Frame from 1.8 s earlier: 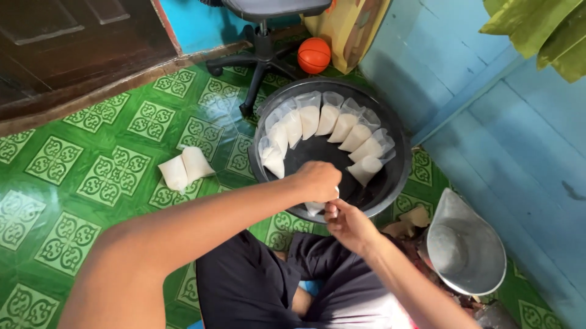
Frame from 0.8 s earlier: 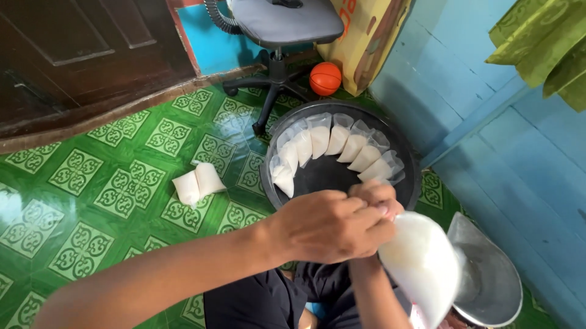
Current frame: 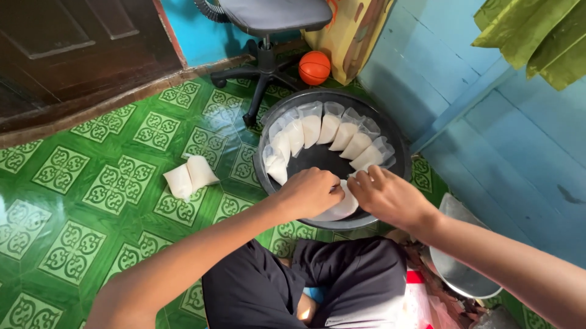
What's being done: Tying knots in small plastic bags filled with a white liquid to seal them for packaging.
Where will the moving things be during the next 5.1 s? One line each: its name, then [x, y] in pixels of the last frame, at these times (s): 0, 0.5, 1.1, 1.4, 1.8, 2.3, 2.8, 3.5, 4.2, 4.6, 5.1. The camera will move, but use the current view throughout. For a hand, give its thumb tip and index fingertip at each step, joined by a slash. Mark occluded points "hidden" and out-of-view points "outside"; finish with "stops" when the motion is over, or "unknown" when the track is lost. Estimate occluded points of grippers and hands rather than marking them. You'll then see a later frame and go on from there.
small plastic bag of white liquid: [339, 205] [332, 205] [330, 215] [328, 210] [328, 219] [326, 218] [326, 218] [325, 218] [328, 217] [329, 216] [323, 219]
left hand: [340, 189]/[325, 200] [328, 198]/[322, 208] [327, 214]/[319, 219] [327, 215]/[321, 220] [323, 212]/[322, 222] [322, 209]/[326, 217] [325, 209]/[318, 193] [327, 208]/[329, 202] [326, 207]/[326, 205] [325, 206]/[328, 203] [330, 205]/[327, 206]
right hand: [362, 175]/[364, 187] [343, 196]/[349, 205] [336, 213]/[339, 226] [335, 212]/[334, 226] [340, 212]/[342, 227] [343, 207]/[332, 218] [334, 209]/[334, 199] [328, 207]/[329, 203] [334, 209]/[331, 205] [330, 209]/[335, 212] [335, 208]/[335, 210]

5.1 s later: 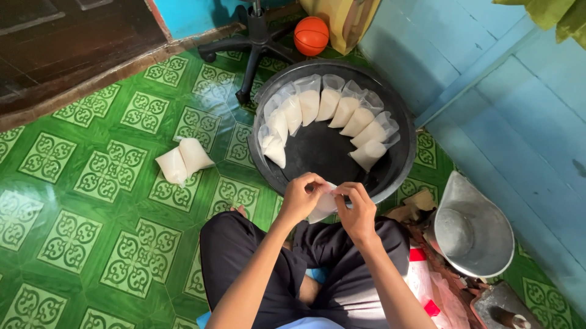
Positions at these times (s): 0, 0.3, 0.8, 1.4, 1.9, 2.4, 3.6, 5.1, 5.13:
left hand: [331, 188]/[327, 189] [324, 184]/[316, 187] [326, 193]/[317, 189] [317, 193]/[318, 193] [315, 189]/[315, 193] [326, 190]/[325, 193] [324, 196]/[318, 201] [314, 193]/[317, 202] [314, 194]/[318, 202]
right hand: [336, 191]/[336, 194] [340, 191]/[340, 194] [340, 195]/[334, 195] [336, 200]/[334, 200] [341, 199]/[337, 202] stops

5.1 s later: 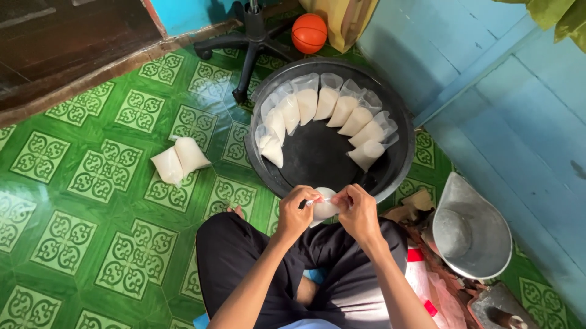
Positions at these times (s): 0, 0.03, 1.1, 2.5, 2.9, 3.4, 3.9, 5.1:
left hand: [314, 195]/[318, 203] [314, 195]/[318, 203] [332, 192]/[330, 193] [330, 201]/[331, 184] [329, 191]/[338, 192] [324, 189]/[322, 192] [333, 199]/[318, 194] [331, 207]/[322, 182]
right hand: [335, 199]/[337, 205] [336, 199]/[337, 206] [332, 191]/[330, 189] [335, 199]/[340, 200] [334, 196]/[337, 201] [339, 196]/[342, 197] [332, 199]/[338, 200] [338, 206]/[338, 183]

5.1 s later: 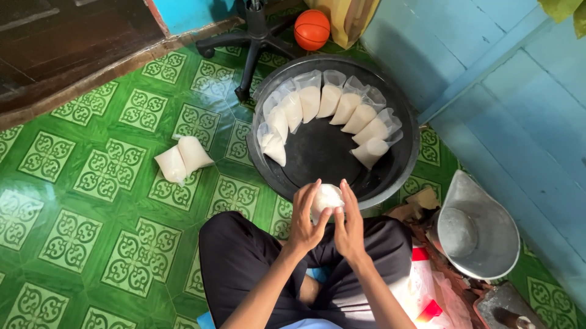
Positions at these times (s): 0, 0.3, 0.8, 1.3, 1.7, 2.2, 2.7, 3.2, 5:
small plastic bag of white liquid: [327, 200] [327, 198] [325, 198] [325, 201] [328, 201] [359, 208] [363, 212] [358, 212] [322, 211]
left hand: [331, 208]/[322, 183] [330, 208]/[326, 185] [327, 206]/[327, 191] [342, 217]/[315, 182] [342, 213]/[321, 182] [337, 253]/[335, 198] [364, 248]/[349, 205] [365, 247]/[348, 200] [287, 259]/[264, 212]
right hand: [338, 207]/[339, 183] [336, 207]/[334, 186] [334, 206]/[330, 188] [359, 221]/[346, 184] [344, 230]/[319, 216] [388, 220]/[375, 198] [392, 214]/[374, 181] [376, 204]/[366, 184] [325, 246]/[317, 210]

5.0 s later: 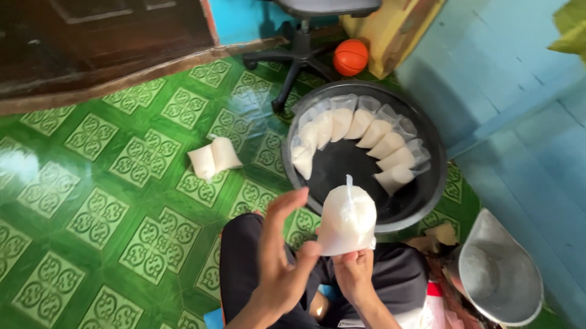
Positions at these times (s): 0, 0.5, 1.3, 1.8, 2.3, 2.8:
small plastic bag of white liquid: [348, 221] [295, 192] [253, 178] [213, 190] [209, 184] [206, 187]
right hand: [348, 254]/[342, 220] [309, 207]/[299, 206] [261, 185]/[263, 186] [219, 190]/[223, 197] [213, 190]/[212, 203] [210, 227]/[208, 199]

